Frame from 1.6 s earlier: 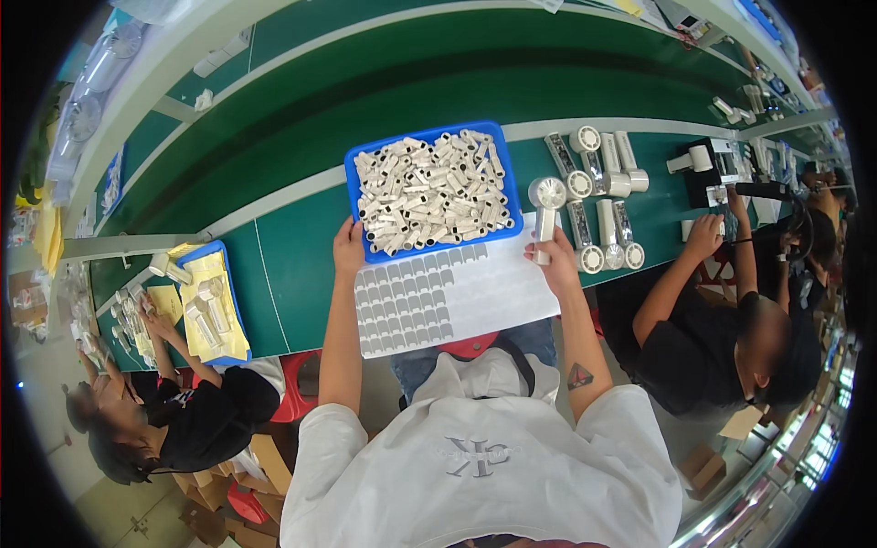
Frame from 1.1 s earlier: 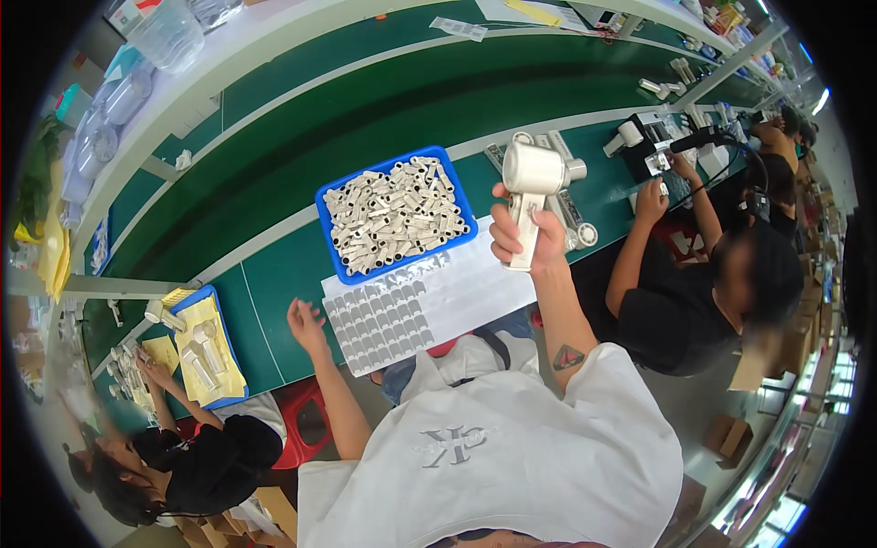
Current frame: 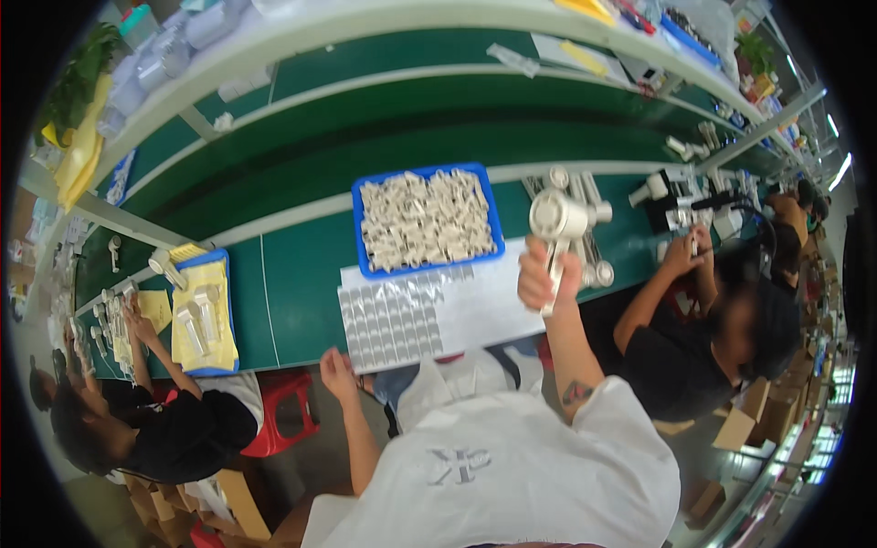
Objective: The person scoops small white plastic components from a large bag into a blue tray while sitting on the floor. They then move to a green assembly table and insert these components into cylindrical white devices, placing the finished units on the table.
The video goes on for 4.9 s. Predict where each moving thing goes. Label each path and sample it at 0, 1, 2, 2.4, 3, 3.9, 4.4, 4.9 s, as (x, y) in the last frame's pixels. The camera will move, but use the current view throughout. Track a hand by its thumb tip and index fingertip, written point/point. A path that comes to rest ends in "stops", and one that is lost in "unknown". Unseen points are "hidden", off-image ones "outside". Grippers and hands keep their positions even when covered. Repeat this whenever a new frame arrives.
white handheld fan: (556, 240) (513, 358) (447, 354) (413, 325) (410, 308) (419, 301) (456, 296) (458, 299)
left hand: (332, 352)/(334, 350) (386, 429)/(392, 432) (444, 353)/(436, 321) (406, 324)/(388, 297) (418, 317)/(417, 299) (425, 294)/(423, 280) (477, 292)/(471, 280) (482, 294)/(468, 287)
right hand: (559, 254)/(539, 259) (519, 381)/(522, 382) (449, 316)/(450, 322) (437, 288)/(435, 279) (434, 290)/(435, 284) (438, 292)/(438, 287) (488, 295)/(495, 277) (470, 298)/(473, 276)

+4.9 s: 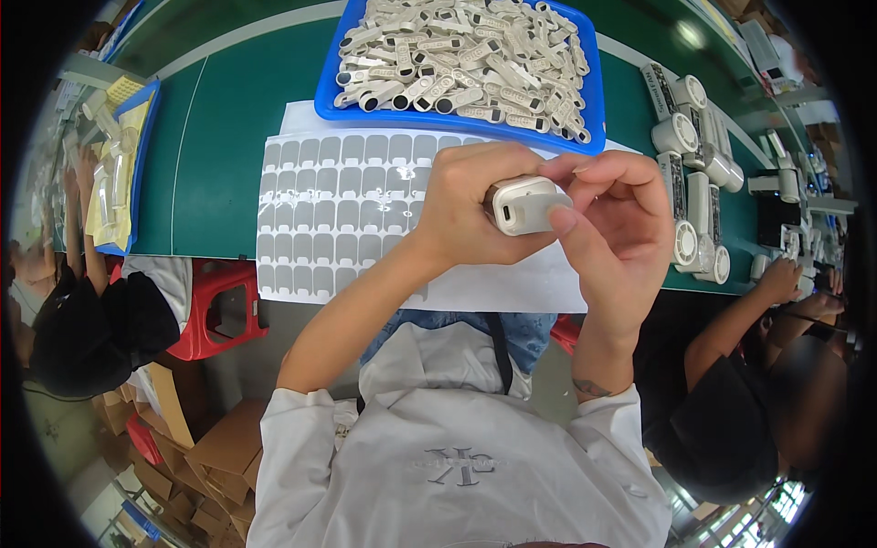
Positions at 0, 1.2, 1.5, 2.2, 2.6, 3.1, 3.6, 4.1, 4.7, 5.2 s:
white handheld fan: (525, 205) (523, 203) (520, 205) (497, 178) (189, 86) (176, 113) (174, 122) stops
white handheld fan: hidden hidden hidden hidden hidden (673, 140) (670, 178) (506, 217) (519, 205) (523, 200)
white fan handle cover: hidden hidden hidden hidden hidden hidden hidden hidden (552, 92) (540, 193)
gray sticker: (540, 210) (532, 205) (530, 207) (519, 174) hidden hidden hidden hidden hidden hidden
left hand: (563, 217)/(540, 190) (559, 214)/(544, 186) (559, 216)/(544, 183) (512, 197)/(522, 169) (204, 95)/(194, 68) (203, 129)/(188, 113) (393, 317)/(434, 267) (420, 295)/(450, 216) (480, 228)/(507, 174) (532, 216)/(544, 177)
right hand: (547, 216)/(577, 163) (540, 215)/(569, 166) (538, 214)/(564, 168) (578, 178)/(563, 151) (600, 236)/(598, 222) (658, 153)/(671, 121) (640, 187)/(677, 149) (477, 201)/(534, 181) (532, 105)/(524, 74) (551, 184)/(572, 181)

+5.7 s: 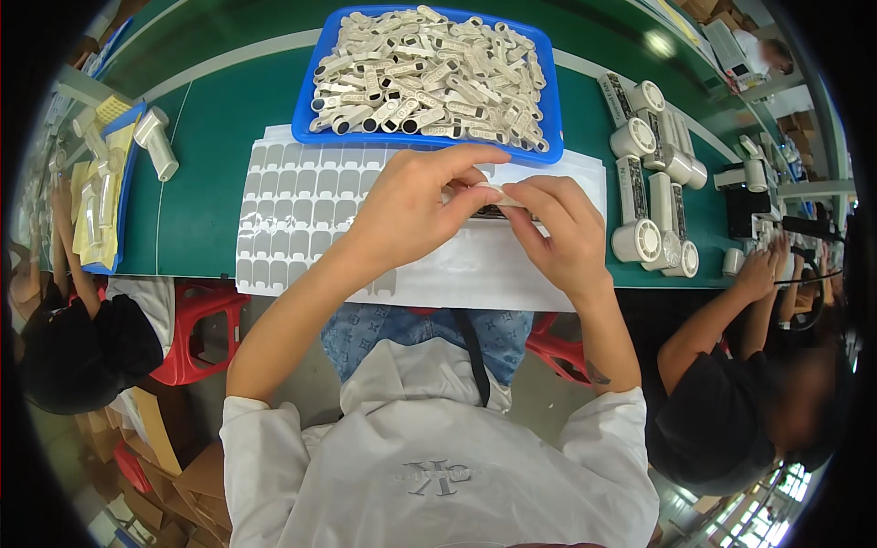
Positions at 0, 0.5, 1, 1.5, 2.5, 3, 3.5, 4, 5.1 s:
white handheld fan: (486, 210) (493, 207) (484, 202) (485, 224) (472, 211) (290, 213) (329, 211) (343, 216) (468, 235)
white fan handle cover: (499, 197) (505, 202) (493, 199) (483, 216) (486, 207) (259, 220) (299, 209) (308, 206) hidden
left hand: (492, 204)/(502, 160) (473, 218)/(484, 189) (465, 214)/(479, 186) (452, 240)/(464, 219) (455, 222)/(463, 183) (286, 212)/(289, 163) (337, 213)/(337, 167) (353, 221)/(353, 168) (493, 246)/(493, 219)
right hand: (510, 211)/(515, 191) (515, 216)/(512, 197) (511, 215)/(508, 205) (484, 241)/(488, 195) (504, 217)/(500, 180) (490, 182)/(482, 164) (478, 188)/(471, 165) (474, 189)/(473, 174) (521, 243)/(552, 159)

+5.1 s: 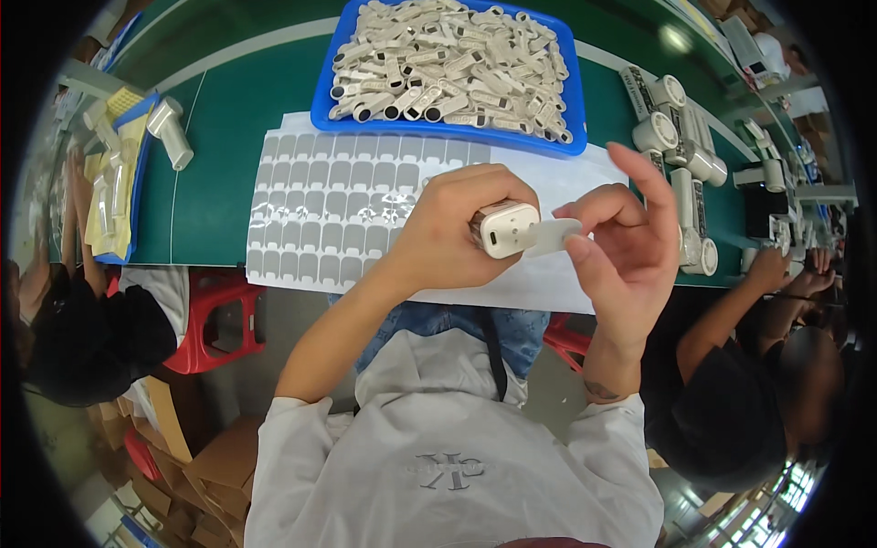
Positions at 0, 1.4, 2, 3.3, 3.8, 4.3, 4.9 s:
white handheld fan: (504, 229) (514, 230) (282, 147) (210, 100) stops
white handheld fan: (657, 208) (657, 208) (657, 208) (444, 224) (459, 188) (468, 195) (491, 209)
white fan handle cover: hidden hidden hidden (458, 105) (505, 186) (486, 184) (489, 206)
gray sticker: (552, 236) (521, 231) (277, 146) hidden hidden hidden hidden
left hand: (525, 239)/(528, 213) (533, 234)/(527, 206) (322, 159)/(324, 117) (417, 276)/(427, 195) (437, 222)/(458, 152) (459, 203)/(463, 169) (462, 225)/(468, 203)
right hand: (561, 241)/(596, 154) (531, 243)/(553, 167) (615, 202)/(623, 173) (470, 111)/(460, 92) (522, 197)/(512, 172) (502, 195)/(492, 178) (495, 233)/(486, 182)

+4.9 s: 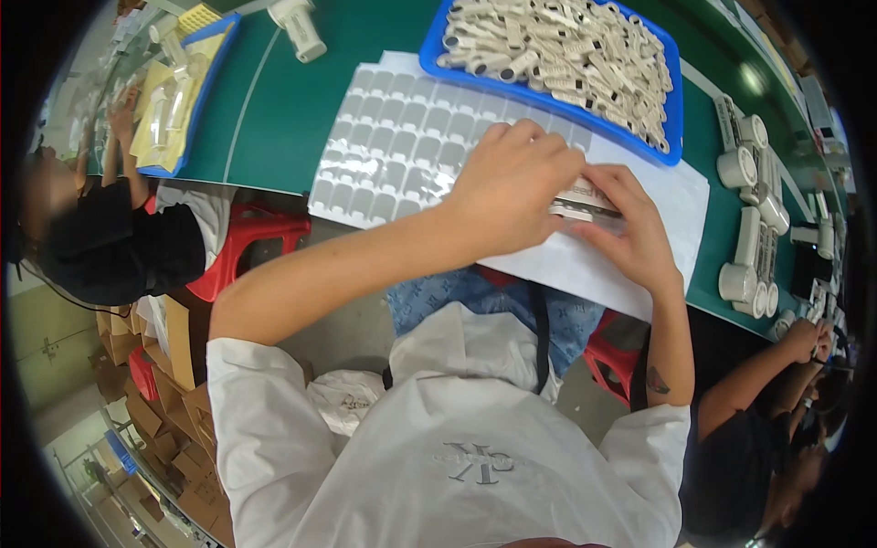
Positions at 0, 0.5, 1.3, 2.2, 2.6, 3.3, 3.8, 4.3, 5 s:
white handheld fan: (565, 200) (567, 198) (572, 192) (572, 191) (306, 110) (394, 179) (541, 154) (593, 191) (597, 191)
white fan handle cover: (581, 195) (584, 194) (587, 191) (587, 188) (277, 97) hidden hidden hidden hidden
gray sticker: hidden hidden hidden hidden hidden hidden (663, 208) (622, 194) (619, 187)
left hand: (550, 206)/(564, 185) (561, 218)/(556, 188) (570, 214)/(571, 173) (547, 204)/(565, 163) (335, 110)/(318, 75) (402, 174)/(424, 153) (570, 181)/(552, 146) (615, 209)/(611, 171) (610, 208)/(608, 171)
right hand: (580, 223)/(582, 170) (571, 224)/(576, 175) (577, 219)/(583, 169) (605, 204)/(609, 161) (514, 217)/(515, 190) (504, 216)/(506, 198) (663, 217)/(672, 206) (630, 203)/(674, 154) (622, 202)/(662, 151)

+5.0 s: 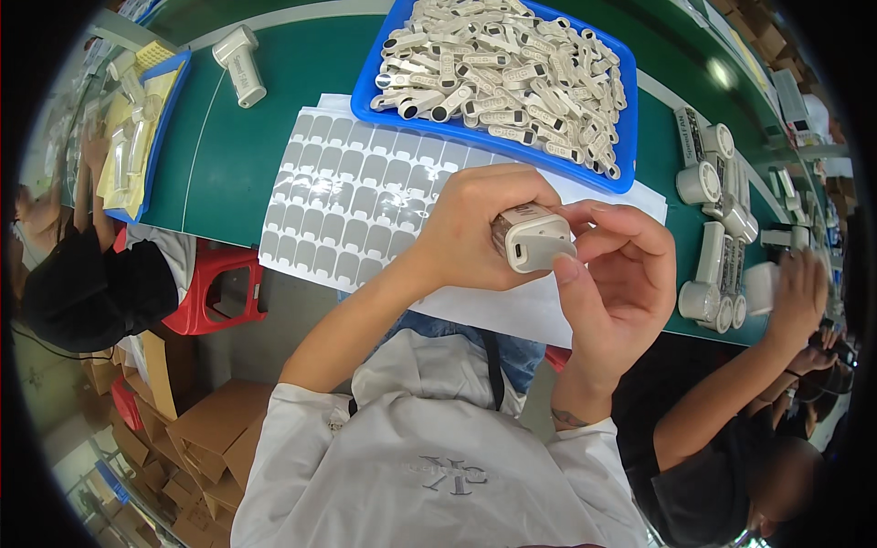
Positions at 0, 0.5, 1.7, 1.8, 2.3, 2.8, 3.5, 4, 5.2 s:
white handheld fan: (534, 238) (530, 237) outside outside outside stops
white handheld fan: hidden hidden (691, 264) (691, 264) (684, 259) (670, 303) (541, 310) (527, 241) (550, 233)
white fan handle cover: hidden hidden hidden hidden hidden (481, 52) (457, 92) (545, 221) (599, 478)
left hand: (549, 255)/(546, 218) (553, 256)/(546, 218) outside outside outside (483, 69)/(489, 50) (478, 115)/(503, 60) (524, 233)/(576, 187) (517, 232)/(530, 196)
right hand: (551, 263)/(598, 206) (547, 256)/(591, 207) (634, 308)/(640, 295) (649, 324)/(654, 311) (657, 311)/(689, 273) (645, 324)/(673, 274) (592, 285)/(565, 258) (539, 261)/(547, 228) (576, 493)/(553, 469)

